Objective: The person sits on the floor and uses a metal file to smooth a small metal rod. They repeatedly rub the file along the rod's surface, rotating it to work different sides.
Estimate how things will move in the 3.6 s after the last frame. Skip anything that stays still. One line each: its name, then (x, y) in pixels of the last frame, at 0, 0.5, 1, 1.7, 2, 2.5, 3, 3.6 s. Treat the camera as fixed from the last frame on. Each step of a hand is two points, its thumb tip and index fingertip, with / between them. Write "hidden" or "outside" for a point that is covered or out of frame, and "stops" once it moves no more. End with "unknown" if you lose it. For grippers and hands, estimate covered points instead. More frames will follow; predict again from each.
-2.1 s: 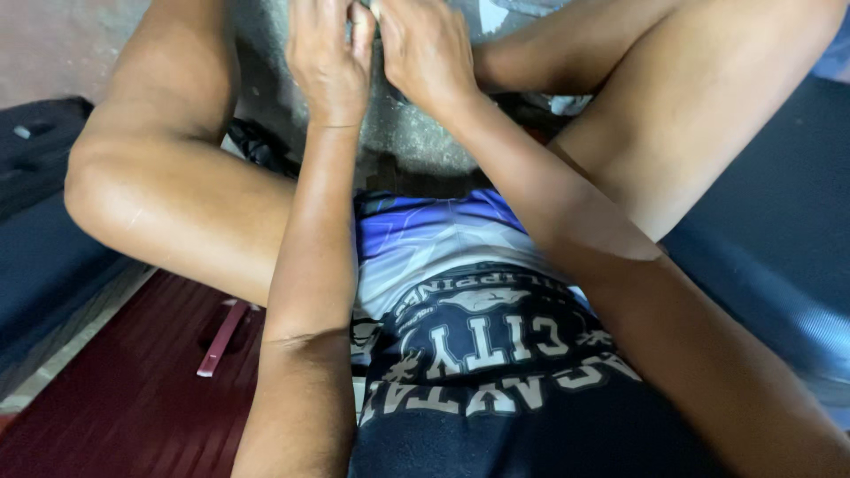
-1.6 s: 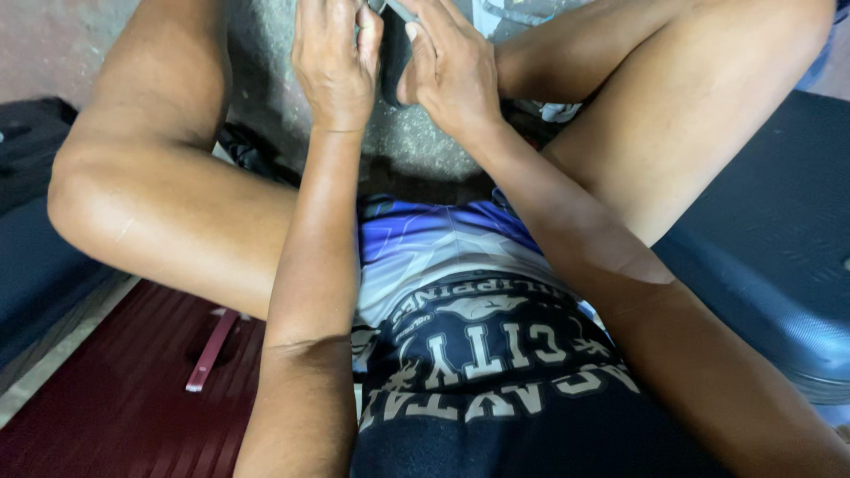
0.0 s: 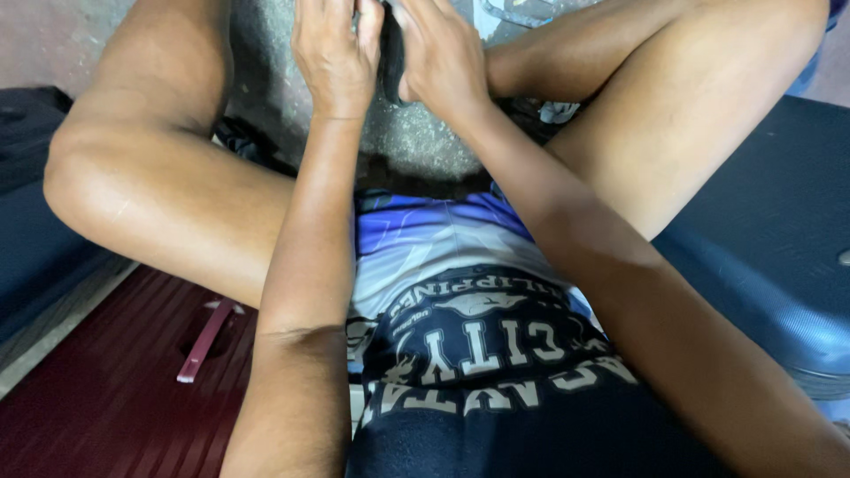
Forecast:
flat grey metal file: (392, 3) (417, 9) (411, 13) (405, 4) (405, 0) outside outside outside
right hand: (413, 22)/(398, 1) (421, 11)/(428, 11) (413, 22)/(422, 11) (412, 19)/outside (415, 22)/outside (417, 22)/outside stops

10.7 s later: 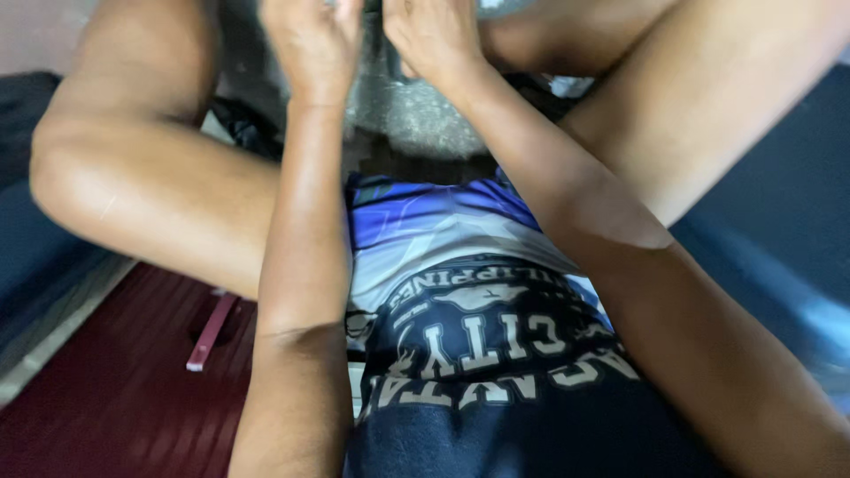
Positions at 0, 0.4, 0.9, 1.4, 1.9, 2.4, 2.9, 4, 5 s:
left hand: outside outside outside outside/(322, 3) outside outside outside outside (368, 1)/outside
right hand: outside/(401, 19) (405, 22)/outside (401, 19)/outside (404, 16)/outside (406, 20)/outside (410, 25)/outside (407, 35)/outside outside outside

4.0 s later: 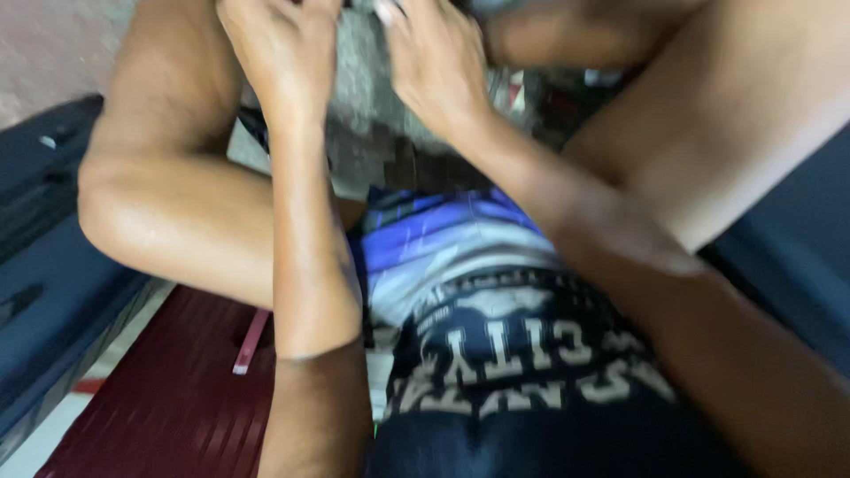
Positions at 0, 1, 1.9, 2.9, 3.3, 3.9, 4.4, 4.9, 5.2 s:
flat grey metal file: hidden hidden hidden (351, 49) (223, 6) (311, 31) outside (331, 37) (312, 8)
small dark metal rod: hidden (360, 13) (427, 54) (478, 98) (447, 109) outside outside outside outside
left hand: outside (346, 25)/(356, 1) (426, 88)/(391, 68) (378, 98)/(392, 63) outside (299, 52)/outside (343, 98)/outside (285, 112)/outside (269, 80)/outside
right hand: (381, 3)/outside (383, 15)/(368, 7) (463, 61)/(441, 40) (515, 94)/(474, 107) (474, 93)/(458, 97) outside outside outside (337, 6)/outside

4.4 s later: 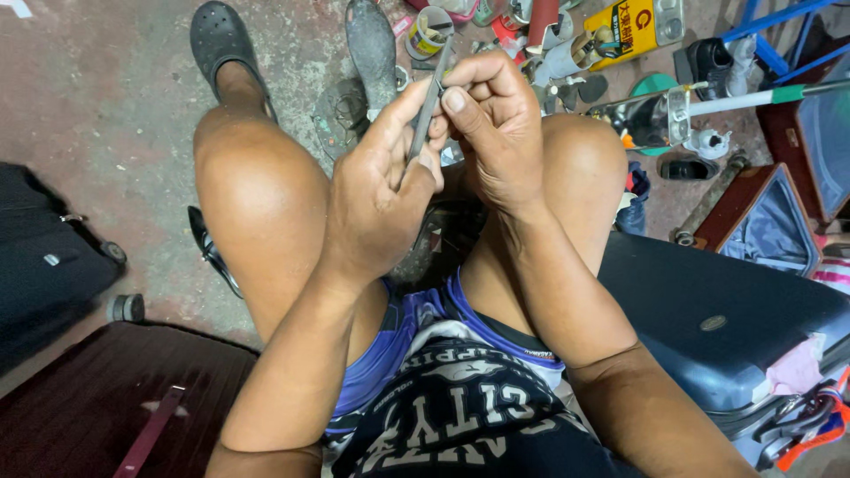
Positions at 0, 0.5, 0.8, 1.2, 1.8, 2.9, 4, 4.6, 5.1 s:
flat grey metal file: (428, 106) (423, 127) (414, 115) (425, 104) (415, 112) (412, 122) stops
small dark metal rod: (441, 90) (440, 93) (434, 101) (427, 111) (415, 126) hidden (414, 126) (410, 126) (401, 137)
left hand: (427, 151)/(426, 81) (393, 153)/(421, 93) (383, 139)/(415, 85) (390, 140)/(422, 87) (382, 132)/(411, 79) (387, 138)/(410, 89) (386, 138)/(409, 84) (386, 138)/(407, 90) (384, 142)/(405, 90)
right hand: (454, 96)/(454, 82) (450, 102)/(454, 92) (427, 116)/(429, 110) (435, 100)/(435, 96) (427, 132)/(427, 121) (420, 119)/(422, 111) (427, 128)/(428, 117) (422, 135)/(427, 128) (416, 125)/(418, 116)

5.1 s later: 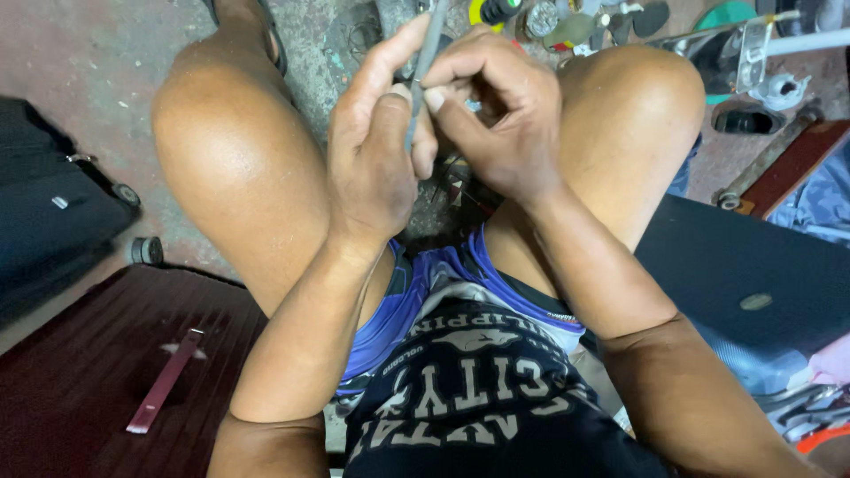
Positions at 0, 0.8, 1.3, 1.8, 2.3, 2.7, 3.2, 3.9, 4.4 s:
small dark metal rod: (420, 84) (425, 74) (428, 69) (432, 72) (430, 79) (427, 85) (425, 93) (430, 78) hidden
right hand: (439, 68)/(441, 56) (439, 56)/(443, 58) (444, 78)/(442, 66) (443, 83)/(451, 73) (449, 68)/(450, 57) (439, 68)/(439, 64) (435, 80)/(437, 69) (447, 89)/(450, 72) (442, 77)/(441, 71)

